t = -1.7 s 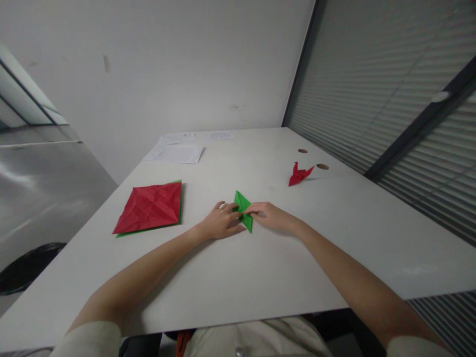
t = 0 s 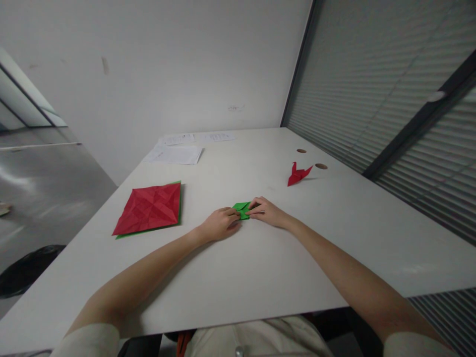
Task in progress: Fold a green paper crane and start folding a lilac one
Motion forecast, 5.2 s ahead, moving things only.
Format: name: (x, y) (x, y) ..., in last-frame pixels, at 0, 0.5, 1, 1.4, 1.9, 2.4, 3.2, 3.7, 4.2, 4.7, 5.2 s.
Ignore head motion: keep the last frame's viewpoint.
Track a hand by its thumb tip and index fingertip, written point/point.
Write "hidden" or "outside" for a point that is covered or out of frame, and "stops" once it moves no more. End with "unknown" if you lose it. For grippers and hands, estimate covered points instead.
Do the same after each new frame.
left hand: (240, 225)/(241, 222) (239, 220)/(236, 223) (245, 232)/(244, 229) (239, 229)/(240, 231) (240, 225)/(240, 224) (237, 224)/(236, 227) (242, 231)/(241, 229) (243, 236)/(246, 229) (241, 232)/(246, 231) (242, 234)/(242, 234) (240, 234)/(238, 236)
right hand: (249, 217)/(245, 215) (248, 221)/(244, 216) (248, 213)/(247, 215) (253, 219)/(252, 218) (248, 220)/(247, 219) (248, 220)/(248, 217) (245, 215)/(246, 215) (249, 221)/(248, 219) (251, 229)/(248, 223) (248, 221)/(249, 220) (246, 218)/(250, 217)

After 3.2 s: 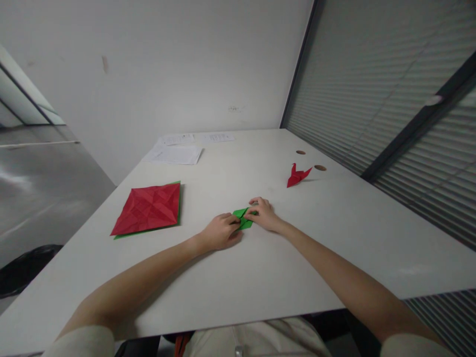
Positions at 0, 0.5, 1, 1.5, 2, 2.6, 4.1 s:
right hand: (244, 216)/(245, 217) (247, 222)/(247, 221) (250, 230)/(247, 224) (247, 222)/(248, 221) stops

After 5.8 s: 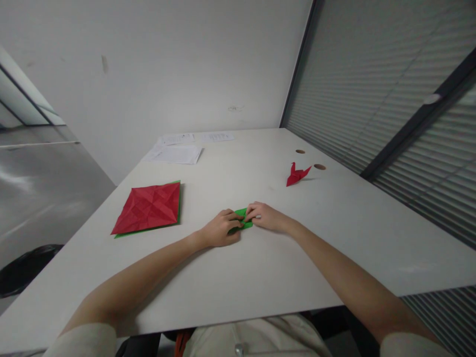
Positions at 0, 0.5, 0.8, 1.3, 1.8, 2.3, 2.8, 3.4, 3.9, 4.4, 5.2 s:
green folded origami paper: (242, 218) (243, 219) (246, 217) (248, 221) (240, 214) (242, 219) (242, 215) (238, 214) (240, 211) stops
left hand: (239, 232)/(244, 230) (238, 230)/(243, 229) (237, 228)/(244, 226) (236, 227)/(246, 225) (229, 214)/(235, 213) (241, 231)/(244, 221) (239, 225)/(242, 220) (235, 219)/(236, 211) (236, 223)/(240, 219) (237, 222)/(238, 220) (235, 219)/(234, 221)
right hand: (253, 220)/(244, 225) (250, 218)/(242, 218) (247, 219)/(245, 210) (248, 216)/(247, 214) (247, 215)/(245, 216) (246, 225)/(244, 224) (245, 222)/(243, 223) (247, 220)/(241, 221) (251, 221)/(239, 221) (245, 218)/(241, 219) (243, 210)/(247, 211)

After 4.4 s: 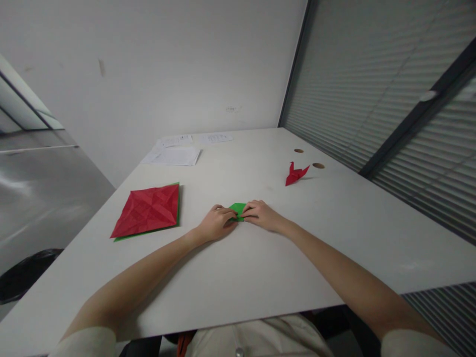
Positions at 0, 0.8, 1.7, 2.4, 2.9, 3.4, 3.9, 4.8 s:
right hand: (244, 219)/(240, 219) (242, 210)/(246, 211) (240, 210)/(247, 211) (241, 210)/(248, 211) (241, 209)/(248, 211) (239, 212)/(248, 211) (242, 209)/(250, 208) (251, 214)/(240, 216)

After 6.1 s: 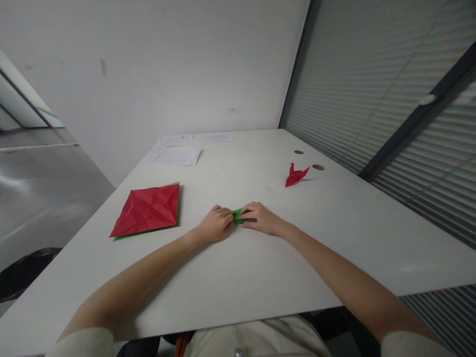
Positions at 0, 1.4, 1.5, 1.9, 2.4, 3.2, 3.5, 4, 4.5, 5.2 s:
right hand: (242, 225)/(236, 221) (241, 221)/(240, 218) (242, 223)/(239, 219) (240, 218)/(242, 216) stops

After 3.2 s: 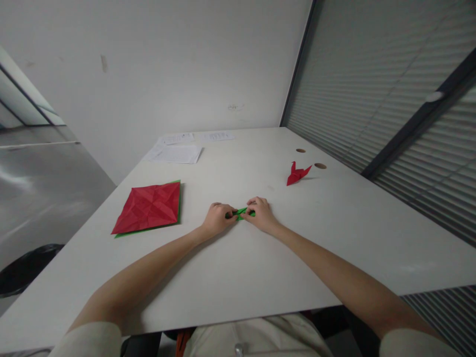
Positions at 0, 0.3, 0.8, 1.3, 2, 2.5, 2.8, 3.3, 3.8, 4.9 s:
left hand: (237, 217)/(236, 218) (236, 217)/(235, 218) (237, 218)/(233, 220) (235, 218)/(230, 221) (231, 229)/(239, 224) (231, 227)/(239, 224) (230, 227)/(238, 224) (229, 227)/(237, 224) (239, 223)/(241, 217) (243, 208)/(242, 209)
right hand: (241, 214)/(246, 217) (242, 213)/(246, 217) (242, 214)/(246, 217) (242, 215)/(246, 216) (242, 215)/(247, 216) (243, 214)/(249, 216) (244, 214)/(253, 215) (250, 210)/(253, 210) (245, 218)/(241, 218) (243, 205)/(249, 213)

